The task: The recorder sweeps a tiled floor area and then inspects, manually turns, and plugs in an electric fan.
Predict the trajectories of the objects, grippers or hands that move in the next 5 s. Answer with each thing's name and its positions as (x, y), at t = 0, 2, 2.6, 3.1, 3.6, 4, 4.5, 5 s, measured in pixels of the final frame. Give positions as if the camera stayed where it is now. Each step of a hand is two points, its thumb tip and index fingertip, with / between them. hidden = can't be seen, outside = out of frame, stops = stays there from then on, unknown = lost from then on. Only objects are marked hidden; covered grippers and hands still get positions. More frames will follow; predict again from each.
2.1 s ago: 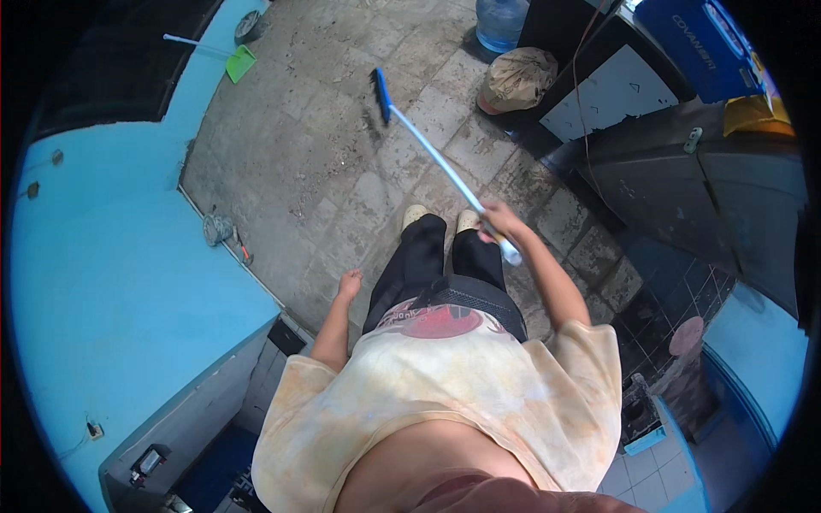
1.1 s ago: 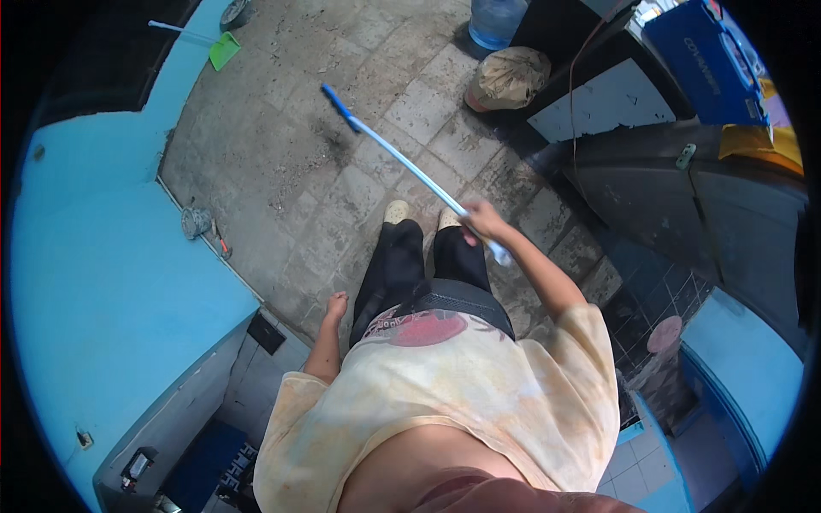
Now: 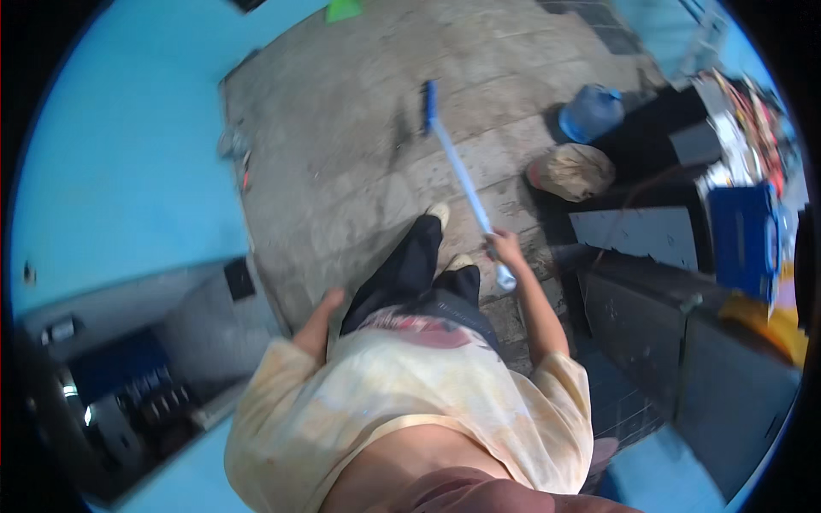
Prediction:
blue broom with light blue handle: (463, 181) (463, 95) (496, 127) (477, 85) (503, 129) (449, 95) (534, 151) (450, 210)
left hand: (338, 297)/(338, 295) (375, 200)/(371, 208) (388, 212)/(388, 213) (390, 213)/(391, 214) (402, 242)/(403, 246) (421, 278)/(420, 280) (468, 329)/(466, 327) (504, 367)/(505, 365)
right hand: (489, 237)/(487, 230) (503, 126)/(499, 126) (505, 155)/(509, 158) (520, 117)/(515, 117) (513, 153)/(515, 157) (491, 123)/(484, 122) (530, 165)/(530, 168) (496, 229)/(496, 233)

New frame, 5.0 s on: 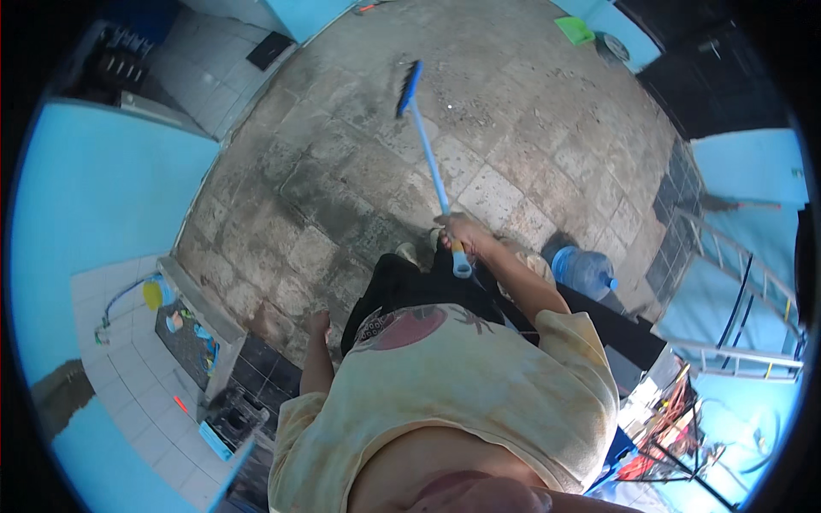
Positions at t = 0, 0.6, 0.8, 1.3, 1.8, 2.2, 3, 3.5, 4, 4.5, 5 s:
blue broom with light blue handle: (432, 168) (430, 217) (489, 171) (449, 189) (480, 182) (490, 168) (496, 175) (471, 228) (517, 160) (522, 218) (538, 186)
left hand: (327, 311)/(329, 312) (349, 337)/(352, 337) (353, 336)/(354, 336) (372, 336)/(374, 337) (392, 351)/(395, 351) (423, 372)/(421, 360) (394, 359)/(399, 357) (390, 339)/(392, 337) (386, 334)/(389, 335) (389, 303)/(388, 301) (387, 265)/(389, 266)
right hand: (440, 215)/(437, 218) (467, 218)/(469, 220) (520, 192)/(522, 191) (498, 210)/(494, 210) (521, 199)/(523, 201) (516, 200)/(520, 200) (515, 204)/(518, 203) (519, 240)/(517, 240) (532, 205)/(534, 204) (553, 243)/(553, 244) (552, 232)/(553, 224)

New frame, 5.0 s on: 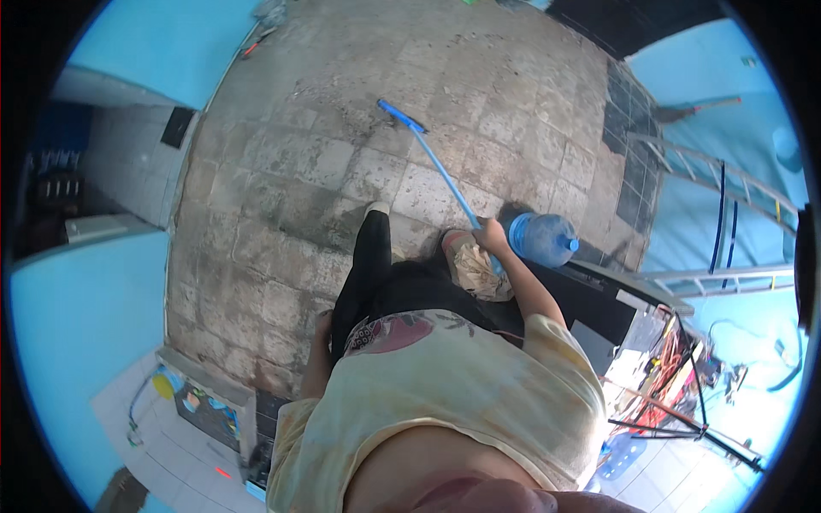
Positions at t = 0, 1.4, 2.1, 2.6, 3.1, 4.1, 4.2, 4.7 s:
blue broom with light blue handle: (452, 187) (478, 220) (489, 217) (467, 203) (475, 212) (505, 211) (508, 220) (468, 211)
left hand: (333, 311)/(336, 309) (289, 224)/(291, 223) (291, 208)/(293, 208) (302, 203)/(302, 204) (314, 202)/(314, 202) (323, 212)/(324, 212) stops
right hand: (479, 231)/(480, 221) (452, 237)/(457, 242) (461, 246)/(464, 251) (463, 239)/(461, 239) (467, 232)/(465, 235) (499, 249)/(498, 250) (493, 251)/(495, 255) (469, 244)/(466, 248)

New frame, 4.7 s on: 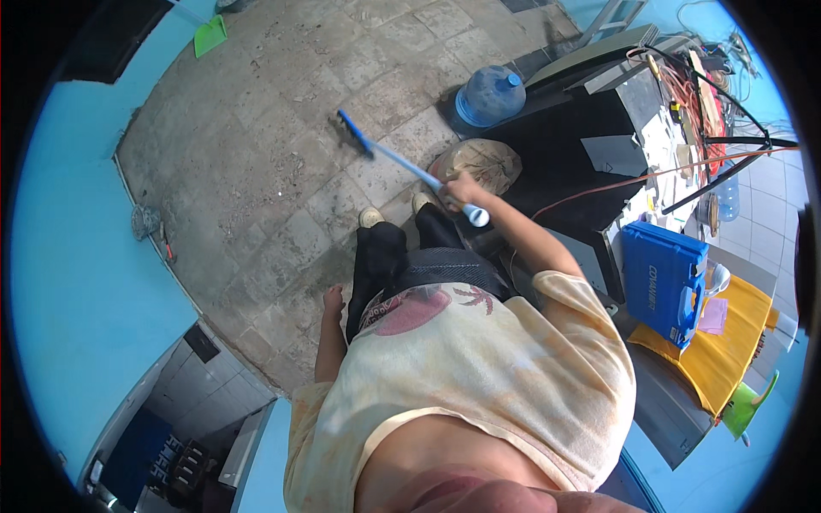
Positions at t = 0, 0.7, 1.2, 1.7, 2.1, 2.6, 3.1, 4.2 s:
blue broom with light blue handle: (413, 169) (401, 162) (412, 182) (403, 150) (439, 191) (393, 225) (387, 248) (355, 220)
left hand: (340, 285)/(341, 281) (345, 284)/(344, 282) (357, 300)/(355, 295) (367, 314)/(366, 312) (374, 329)/(374, 327) (344, 339)/(347, 336) (342, 346)/(342, 344) (357, 332)/(357, 331)
right hand: (443, 189)/(445, 192) (430, 168)/(437, 175) (418, 200)/(422, 203) (428, 165)/(428, 168) (450, 211)/(451, 207) (430, 249)/(424, 243) (399, 260)/(401, 266) (401, 232)/(392, 225)

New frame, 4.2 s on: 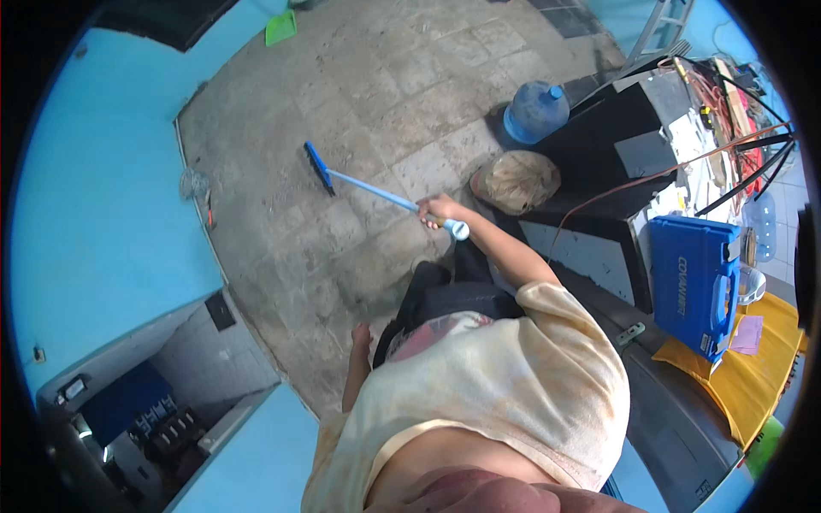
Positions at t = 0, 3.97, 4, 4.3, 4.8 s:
blue broom with light blue handle: (385, 195) (526, 460) (525, 457) (510, 425) (502, 414)
left hand: (369, 320)/(370, 319) (407, 328)/(402, 320) (413, 330)/(407, 323) (439, 353)/(439, 346) (498, 418)/(518, 414)
right hand: (427, 213)/(421, 207) (511, 461)/(511, 462) (509, 458)/(509, 459) (503, 429)/(501, 430) (507, 438)/(500, 434)

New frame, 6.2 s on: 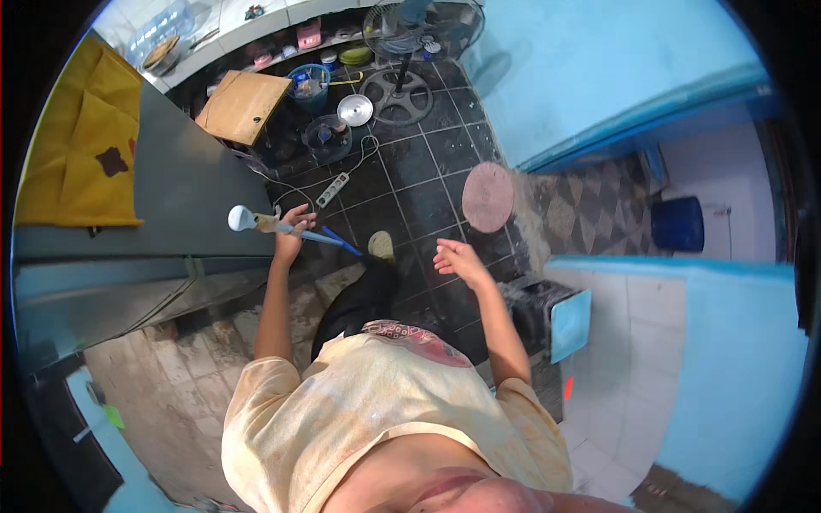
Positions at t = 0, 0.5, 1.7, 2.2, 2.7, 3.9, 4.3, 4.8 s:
black fan plug with white cord: hidden hidden (352, 168) (349, 170) (339, 183) (341, 187) (332, 177) (316, 159)
left hand: (305, 221)/(306, 207) (297, 219)/(289, 211) (280, 262)/(275, 264) (279, 259)/(275, 259) (279, 260)/(274, 257) (283, 246)/(277, 245) (286, 252)/(281, 253) (288, 253)/(283, 257)
right hand: (440, 247)/(439, 240) (419, 173)/(422, 172) (361, 177)/(355, 168) (357, 175)/(359, 172) (348, 184)/(350, 183) (345, 192)/(347, 191) (338, 181)/(336, 178) (257, 123)/(257, 120)

